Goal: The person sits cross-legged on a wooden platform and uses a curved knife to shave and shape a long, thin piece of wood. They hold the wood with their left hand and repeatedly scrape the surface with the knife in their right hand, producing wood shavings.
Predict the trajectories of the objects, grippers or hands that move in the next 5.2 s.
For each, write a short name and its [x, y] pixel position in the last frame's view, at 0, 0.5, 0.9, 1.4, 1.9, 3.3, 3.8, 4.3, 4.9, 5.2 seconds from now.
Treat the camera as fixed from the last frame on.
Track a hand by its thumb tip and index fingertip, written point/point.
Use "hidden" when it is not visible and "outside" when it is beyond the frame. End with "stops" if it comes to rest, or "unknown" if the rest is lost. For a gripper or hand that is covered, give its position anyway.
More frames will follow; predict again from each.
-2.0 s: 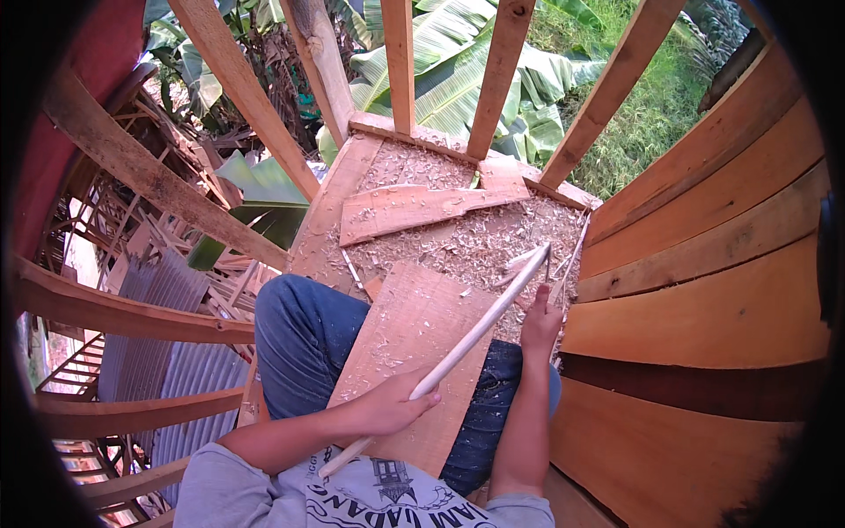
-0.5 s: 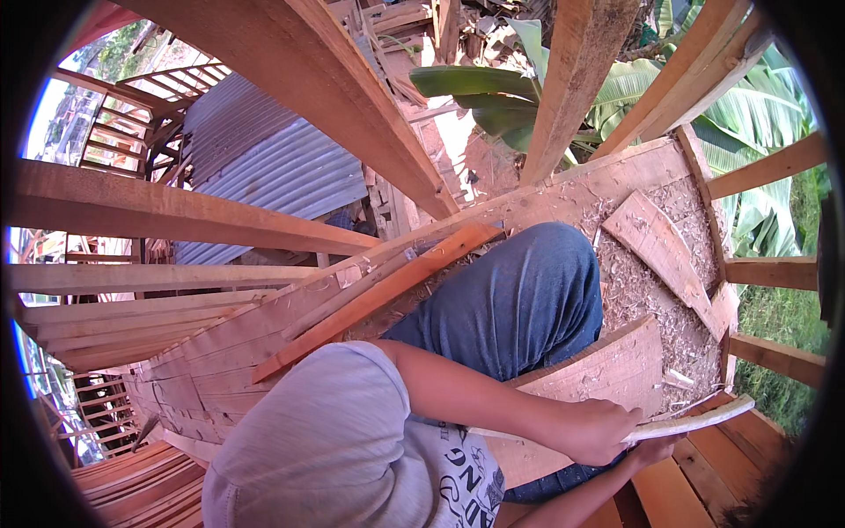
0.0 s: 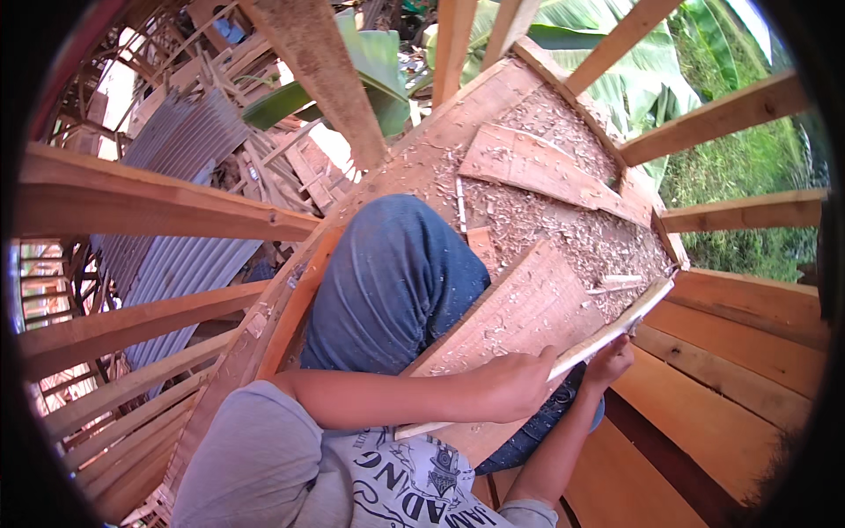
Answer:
long thin wooden strip with bark edge: [556, 368] [544, 335] [561, 410] [559, 344] [544, 406] [551, 331] [550, 358] [547, 394] [539, 345] [536, 353]
curved knife: [629, 330] [633, 333] [618, 334] [595, 334] hidden [623, 338] [584, 331] [657, 327] [577, 331] [586, 329]
left hand: [549, 386]/[541, 369] [527, 371]/[517, 352] [516, 441]/[512, 426] [531, 380]/[524, 374] [502, 428]/[498, 417] [516, 385]/[506, 375] [520, 406]/[507, 397] [501, 432]/[494, 421] [503, 387]/[494, 378] [497, 399]/[490, 389]
right hand: [625, 340]/[606, 348] [626, 336]/[603, 347] [647, 339]/[616, 339] [605, 344]/[591, 349] [653, 344]/[617, 349] [621, 344]/[600, 352] [583, 338]/[584, 349] [647, 336]/[616, 342] [574, 339]/[577, 352] [583, 336]/[584, 350]

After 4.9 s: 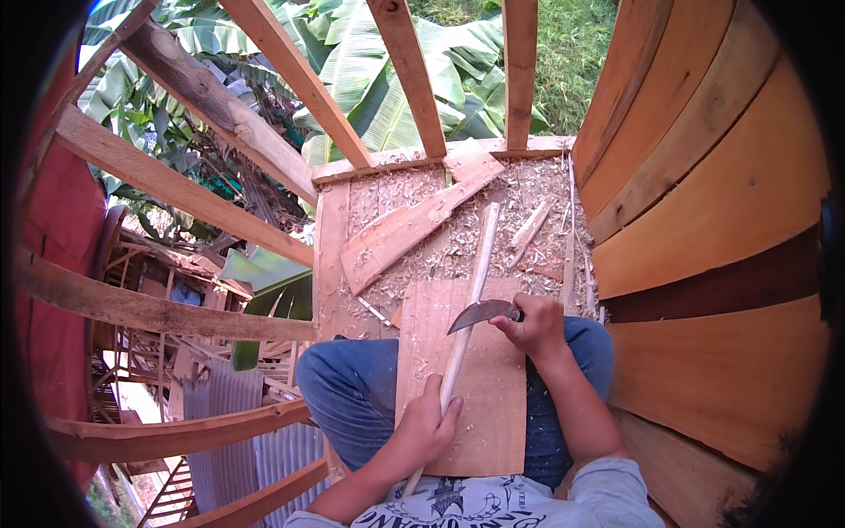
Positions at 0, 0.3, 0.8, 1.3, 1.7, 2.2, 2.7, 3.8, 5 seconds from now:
long thin wooden strip with bark edge: [457, 352] [460, 359] [428, 350] [451, 357] [455, 360] [445, 354] [464, 363] [464, 355] [493, 369]
curved knife: [491, 310] [497, 301] [545, 250] [491, 308] [496, 301] [524, 281] [507, 304] [509, 302] [570, 247]
left hand: [458, 401]/[447, 401] [460, 412]/[450, 410] [440, 406]/[428, 402] [454, 400]/[436, 391] [462, 423]/[447, 413] [448, 402]/[431, 391] [468, 417]/[449, 401] [471, 415]/[448, 399] [489, 430]/[462, 412]
right hand: [484, 321]/[521, 318] [488, 312]/[526, 310] [539, 262]/[547, 286] [485, 318]/[523, 316] [510, 289]/[533, 301] [522, 288]/[536, 301] [520, 299]/[528, 305] [516, 300]/[526, 308] [558, 267]/[556, 276]

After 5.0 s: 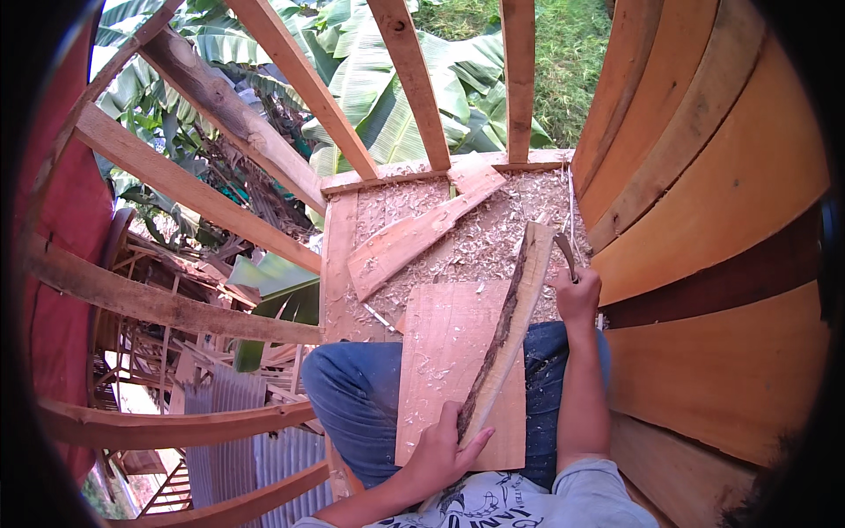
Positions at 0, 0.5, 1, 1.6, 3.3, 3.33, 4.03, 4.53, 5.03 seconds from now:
long thin wooden strip with bark edge: [492, 370] [400, 350] [393, 365] [436, 352] [448, 372] [447, 373] [421, 373] [447, 376] [451, 375]
curved knife: [568, 255] [523, 253] [527, 282] [476, 330] [477, 365] [478, 364] [581, 296] [480, 367] [464, 402]
left hand: [488, 428]/[462, 410] [410, 383]/[394, 372] [398, 404]/[388, 395] [430, 413]/[402, 398] [441, 440]/[416, 420] [441, 442]/[416, 422] [425, 439]/[411, 426] [444, 457]/[434, 443] [442, 452]/[431, 438]
right hand: [556, 274]/[555, 283] [518, 271]/[524, 276] [515, 296]/[517, 293] [476, 341]/[515, 338] [482, 374]/[525, 375] [477, 377]/[521, 376] [581, 307]/[598, 330] [474, 376]/[527, 372] [470, 407]/[516, 399]

